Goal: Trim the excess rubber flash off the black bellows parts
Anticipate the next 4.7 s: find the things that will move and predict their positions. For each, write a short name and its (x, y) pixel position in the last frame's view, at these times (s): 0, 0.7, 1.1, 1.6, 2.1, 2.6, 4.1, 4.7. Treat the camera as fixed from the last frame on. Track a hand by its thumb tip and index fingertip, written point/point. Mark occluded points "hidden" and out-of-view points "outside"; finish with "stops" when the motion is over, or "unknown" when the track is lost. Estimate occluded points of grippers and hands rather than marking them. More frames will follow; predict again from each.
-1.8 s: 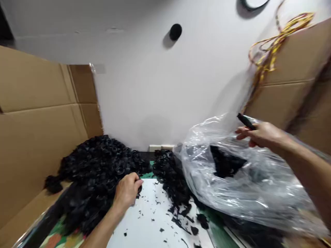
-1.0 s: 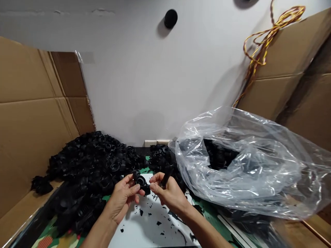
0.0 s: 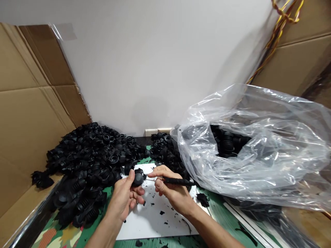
black-handled trimming tool: (175, 181) (162, 170) (170, 163) (155, 169) (173, 155) (155, 169) (166, 159) (162, 167)
black rubber bellows part: (138, 178) (145, 177) (145, 176) (144, 174) (150, 182) (143, 178) (149, 180) (146, 177)
left hand: (135, 167)/(139, 182) (143, 173)/(146, 182) (147, 175)/(147, 184) (152, 184)/(151, 185) (158, 189)/(157, 185) (147, 181)/(146, 177) (145, 183)/(146, 184) (144, 176)/(140, 168)
right hand: (155, 180)/(148, 178) (156, 173)/(154, 176) (162, 165)/(159, 179) (148, 175)/(152, 178) (166, 159)/(167, 164) (157, 172)/(157, 174) (162, 163)/(162, 169) (150, 173)/(149, 172)

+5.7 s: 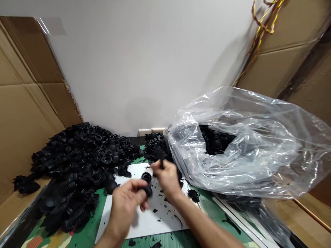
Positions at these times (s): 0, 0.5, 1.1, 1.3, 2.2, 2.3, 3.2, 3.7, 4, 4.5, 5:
black-handled trimming tool: (162, 162) (160, 169) (154, 180) (170, 155) (160, 169) (159, 169) (154, 175) (159, 169) (158, 169) (170, 161) (165, 173)
black rubber bellows part: (146, 192) (139, 189) (143, 187) (150, 202) (133, 184) (133, 184) (141, 182) (143, 183) (141, 185) (139, 188) (139, 191)
left hand: (153, 194)/(148, 189) (139, 184)/(139, 181) (147, 187)/(143, 180) (147, 194)/(145, 189) (141, 186)/(132, 178) (141, 186)/(132, 179) (142, 187)/(137, 175) (143, 185)/(139, 177) (142, 185)/(139, 179) (139, 188)/(140, 184) (140, 189)/(142, 184)
right hand: (153, 162)/(155, 169) (155, 171)/(152, 172) (149, 179)/(150, 187) (162, 161)/(162, 167) (155, 170)/(159, 177) (155, 171)/(157, 178) (143, 182)/(146, 187) (145, 177)/(152, 184) (145, 178)/(151, 185) (162, 165)/(155, 169) (148, 183)/(149, 179)

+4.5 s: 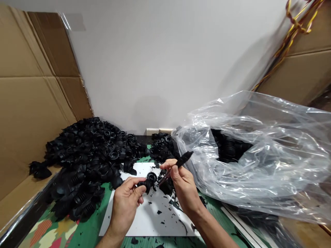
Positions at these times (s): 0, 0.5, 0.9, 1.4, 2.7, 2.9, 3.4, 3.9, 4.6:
black-handled trimming tool: (180, 162) (174, 174) (174, 176) (182, 165) (171, 184) (171, 199) (181, 164) (147, 186) (164, 168)
black rubber bellows part: (145, 185) (145, 187) (146, 188) (147, 188) (143, 189) (143, 191) (148, 189) (143, 191) (149, 191)
left hand: (146, 185)/(146, 181) (146, 186)/(148, 181) (147, 187)/(148, 183) (147, 189)/(147, 183) (150, 186)/(149, 186) (150, 189)/(151, 191) (148, 189)/(148, 186) (147, 189)/(149, 193) (149, 190)/(151, 189)
right hand: (172, 165)/(163, 168) (156, 181)/(157, 177) (154, 182)/(154, 181) (164, 167)/(166, 169) (150, 188)/(148, 188) (154, 185)/(147, 188) (164, 168)/(164, 173) (154, 188)/(149, 192) (162, 174)/(165, 180)

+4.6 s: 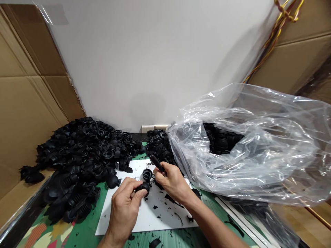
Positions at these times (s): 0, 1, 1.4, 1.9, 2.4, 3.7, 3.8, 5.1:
black-handled trimming tool: (158, 165) (148, 176) (152, 170) (155, 167) (170, 155) (179, 165) (178, 161) (168, 173)
black rubber bellows part: (143, 189) (137, 181) (141, 181) (142, 181) (140, 184) (141, 186) (140, 186) (137, 186)
left hand: (143, 188)/(145, 186) (133, 173)/(137, 177) (145, 185)/(143, 174) (144, 184)/(142, 177) (143, 185)/(142, 180) (144, 189)/(143, 185) (144, 188)/(143, 184) (142, 187)/(141, 183)
right hand: (156, 171)/(159, 177) (140, 189)/(144, 190) (145, 183)/(148, 184) (145, 178)/(152, 181) (162, 160)/(153, 163) (162, 163)/(161, 166) (161, 161)/(161, 164) (149, 181)/(147, 181)

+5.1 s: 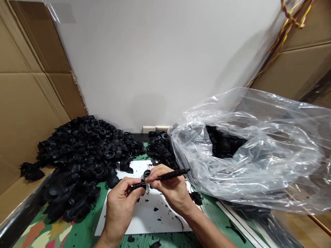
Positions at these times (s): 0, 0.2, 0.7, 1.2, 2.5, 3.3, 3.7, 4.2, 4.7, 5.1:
black-handled trimming tool: (171, 175) (171, 183) (182, 162) (174, 170) (153, 171) (155, 168) (162, 162) (168, 167) (175, 171) (174, 165)
left hand: (143, 187)/(143, 184) (144, 187)/(143, 184) (145, 187)/(142, 183) (142, 187)/(141, 183) (145, 186)/(139, 178) (142, 183)/(139, 180) stops
right hand: (152, 182)/(150, 181) (149, 185)/(146, 190) (165, 164)/(164, 164) (156, 178)/(155, 176) (145, 181)/(149, 186) (145, 177)/(150, 184) (153, 167)/(150, 173) (152, 168)/(155, 177) (156, 172)/(152, 172) (154, 174)/(155, 171)

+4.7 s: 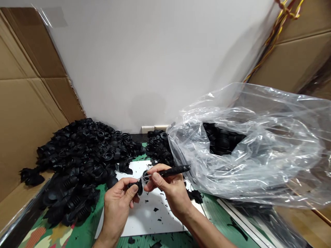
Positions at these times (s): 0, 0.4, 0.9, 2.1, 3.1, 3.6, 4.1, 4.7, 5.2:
black-handled trimming tool: (172, 171) (172, 165) (169, 171) (148, 173) (142, 203) (141, 206) (146, 215) (138, 219) (171, 164)
left hand: (138, 183)/(137, 182) (139, 184)/(136, 182) (140, 186)/(137, 183) (140, 188)/(139, 183) (141, 190)/(145, 192) (140, 192)/(146, 192) (138, 189)/(142, 189) (138, 189)/(143, 190) (139, 188)/(138, 187)
right hand: (152, 173)/(149, 173) (151, 175)/(152, 172) (146, 179)/(149, 179) (141, 184)/(148, 190) (156, 191)/(147, 192) (154, 183)/(150, 187) (154, 190)/(147, 193) (148, 185)/(147, 193) (158, 166)/(162, 174)

